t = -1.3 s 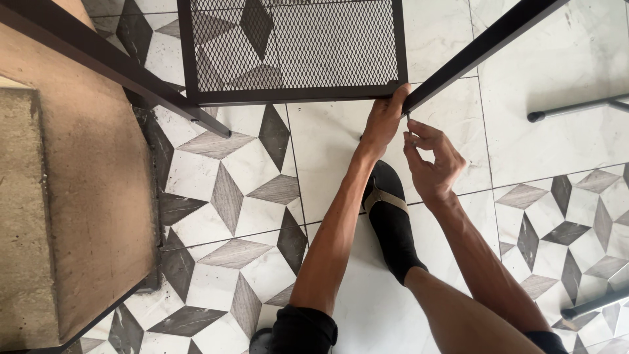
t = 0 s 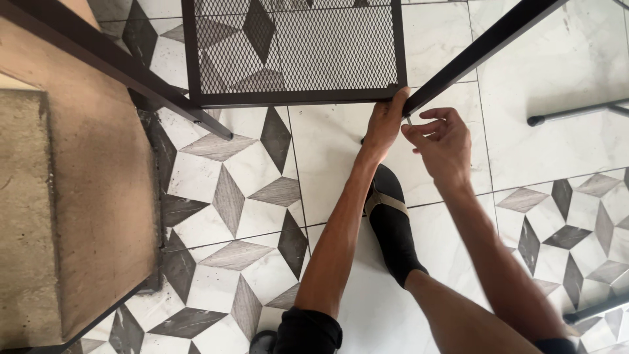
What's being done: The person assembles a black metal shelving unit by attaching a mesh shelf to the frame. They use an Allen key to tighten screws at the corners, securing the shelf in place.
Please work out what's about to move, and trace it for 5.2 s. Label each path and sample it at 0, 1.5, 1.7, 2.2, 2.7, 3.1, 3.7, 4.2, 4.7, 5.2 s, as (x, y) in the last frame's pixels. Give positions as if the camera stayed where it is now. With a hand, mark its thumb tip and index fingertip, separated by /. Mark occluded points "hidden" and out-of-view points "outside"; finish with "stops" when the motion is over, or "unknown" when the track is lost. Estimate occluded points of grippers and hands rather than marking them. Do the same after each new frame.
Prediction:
black metal side frame: (472, 57) (472, 57) (466, 56) (469, 54) (480, 70) (477, 65) (455, 51) stops
left hand: (405, 89)/(407, 111) (403, 85)/(410, 105) (402, 84)/(411, 101) (403, 85)/(410, 104) (404, 87)/(408, 101) (405, 86)/(406, 105) (408, 78)/(409, 96) stops
right hand: (406, 127)/(421, 117) (410, 123)/(410, 128) (415, 118)/(407, 122) (418, 117)/(409, 123) (416, 117)/(407, 122) (415, 119)/(406, 123) (416, 114)/(410, 119) (409, 116)/(403, 121) (407, 120)/(402, 125) (411, 117)/(403, 120)

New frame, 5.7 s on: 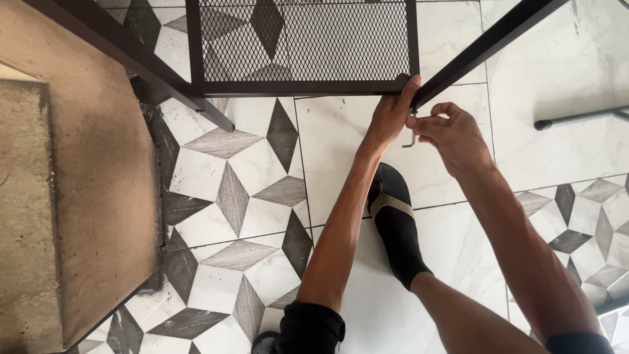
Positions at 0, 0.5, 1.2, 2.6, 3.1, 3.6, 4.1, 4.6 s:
silver Allen key: (413, 134) (416, 131) (417, 128) (418, 129) (427, 126) (437, 122) (427, 119) (428, 119)
black metal side frame: (474, 54) (479, 52) (481, 50) (485, 48) (484, 48) (481, 50) stops
left hand: (417, 80)/(416, 101) (417, 79)/(418, 100) (418, 79)/(416, 100) (420, 78)/(418, 99) (416, 78)/(411, 103) (412, 111)/(409, 90) (414, 113)/(411, 99) (415, 115)/(411, 101)
right hand: (419, 121)/(429, 112) (415, 126)/(421, 109) (423, 119)/(422, 108) (422, 119)/(417, 111) (443, 120)/(440, 108) (456, 114)/(461, 110) (444, 111)/(449, 109) (440, 114)/(450, 111)

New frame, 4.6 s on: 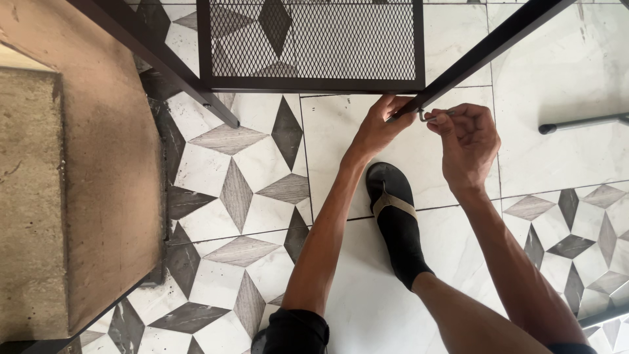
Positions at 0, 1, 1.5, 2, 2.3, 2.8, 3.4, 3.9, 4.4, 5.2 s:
silver Allen key: (429, 120) (426, 123) (420, 122) (356, 115) (325, 111) (343, 139) (367, 176) (421, 156) (419, 122) (419, 120)
black metal side frame: (480, 56) (483, 52) (484, 49) (479, 61) (462, 70) (462, 70) (462, 70) (462, 70) (467, 67) (475, 62)
left hand: (417, 116)/(413, 103) (417, 119)/(414, 103) (414, 118)/(410, 105) (416, 118)/(412, 108) (393, 119)/(389, 97) (312, 122)/(304, 115) (361, 159)/(361, 155) (414, 147)/(405, 129) (411, 112)/(411, 96) (415, 113)/(414, 101)
right hand: (441, 115)/(451, 112) (448, 124)/(436, 123) (426, 122)/(417, 125) (414, 126)/(425, 139) (388, 158)/(394, 159) (361, 175)/(368, 176) (368, 164)/(355, 172) (424, 154)/(418, 151) (418, 129)/(424, 124) (421, 125)/(425, 126)

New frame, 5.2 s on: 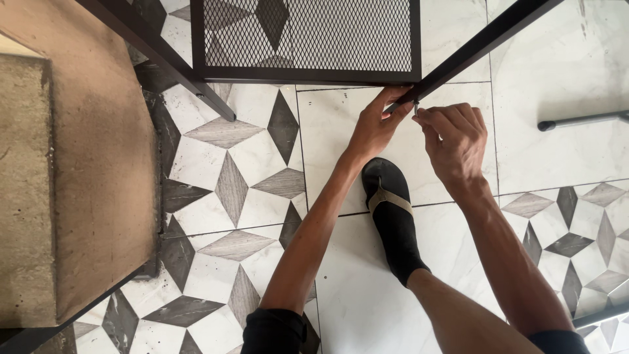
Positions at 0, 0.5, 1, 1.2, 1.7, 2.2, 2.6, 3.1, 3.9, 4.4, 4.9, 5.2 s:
black metal side frame: (471, 50) (474, 47) (475, 45) (474, 44) (476, 44) (482, 45) (481, 45) (475, 52) (475, 52) (475, 52) (467, 50) (477, 48)
left hand: (411, 104)/(411, 91) (412, 102)/(411, 88) (412, 102)/(412, 88) (412, 102)/(411, 86) (411, 102)/(412, 89) (413, 103)/(412, 89) (403, 100)/(411, 96) (395, 116)/(393, 112) (402, 111)/(398, 119) (399, 105)/(389, 95) (406, 73)/(422, 86) (414, 73)/(406, 102)
right hand: (418, 115)/(421, 116) (417, 115)/(421, 116) (417, 113)/(421, 111) (415, 114)/(421, 110) (419, 113)/(422, 113) (417, 108)/(421, 119) (416, 105)/(399, 109) (426, 107)/(402, 114) (419, 106)/(427, 107) (428, 104)/(433, 108) (433, 106)/(439, 108) (410, 120)/(430, 122)

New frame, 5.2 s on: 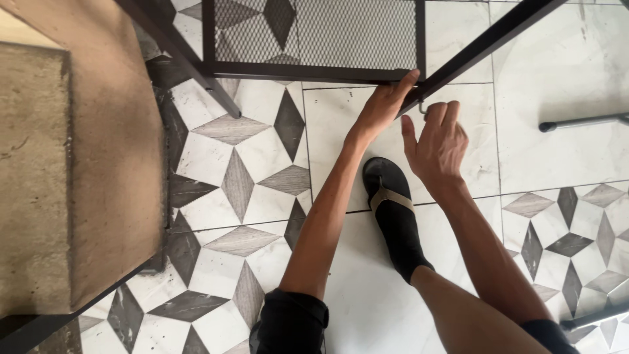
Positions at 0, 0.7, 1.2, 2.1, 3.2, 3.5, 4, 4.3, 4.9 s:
silver Allen key: (423, 110) (408, 108) (424, 102) (449, 104) (415, 106) (413, 104) (416, 99) (415, 104) (432, 92)
black metal side frame: (478, 47) (479, 44) (476, 47) (478, 53) (453, 50) (445, 47) (454, 53) (463, 54) (453, 55)
left hand: (415, 73)/(407, 102) (418, 73)/(418, 84) (416, 72)/(413, 91) (418, 72)/(420, 90) (412, 69)/(405, 102) (414, 68)/(412, 92) (413, 65)/(415, 102) (416, 69)/(408, 105) (411, 71)/(405, 100)
right hand: (411, 119)/(431, 120) (425, 99)/(399, 106) (431, 101)/(420, 104) (455, 98)/(445, 102) (414, 112)/(389, 122) (414, 110)/(394, 117) (416, 103)/(399, 119) (428, 101)/(405, 112) (428, 101)/(429, 85)

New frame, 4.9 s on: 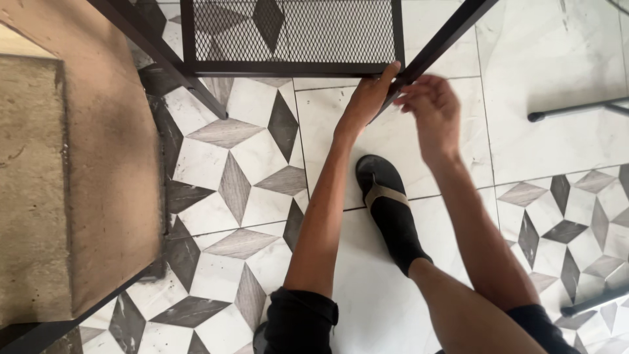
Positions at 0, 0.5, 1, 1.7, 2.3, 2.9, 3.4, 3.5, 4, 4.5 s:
silver Allen key: (420, 83) (433, 74) (424, 82) (412, 95) (400, 97) (398, 107) (399, 97) stops
black mesh shelf: (292, 24) (288, 22) (280, 6) (273, 11) (277, 19) (277, 10) (280, 10) (279, 9) (282, 9) (283, 6)
black metal side frame: (438, 44) (416, 46) (417, 24) (406, 37) (419, 42) (426, 31) (429, 31) (428, 31) (429, 31) (433, 29)
left hand: (399, 63)/(395, 92) (395, 58)/(379, 90) (381, 57)/(365, 92) (378, 55)/(387, 63) (382, 59)/(388, 66) (385, 55)/(393, 73) (386, 56)/(387, 67) (387, 56)/(387, 66) (387, 58)/(394, 79) (390, 57)/(396, 80)
right hand: (416, 91)/(416, 76) (444, 122)/(446, 118) (413, 90)/(420, 90) (438, 92)/(432, 93) (415, 102)/(418, 103) (416, 106)/(411, 109) (418, 104)/(417, 108) (419, 105)/(417, 109) (409, 110)/(411, 110) (412, 108)/(411, 111)

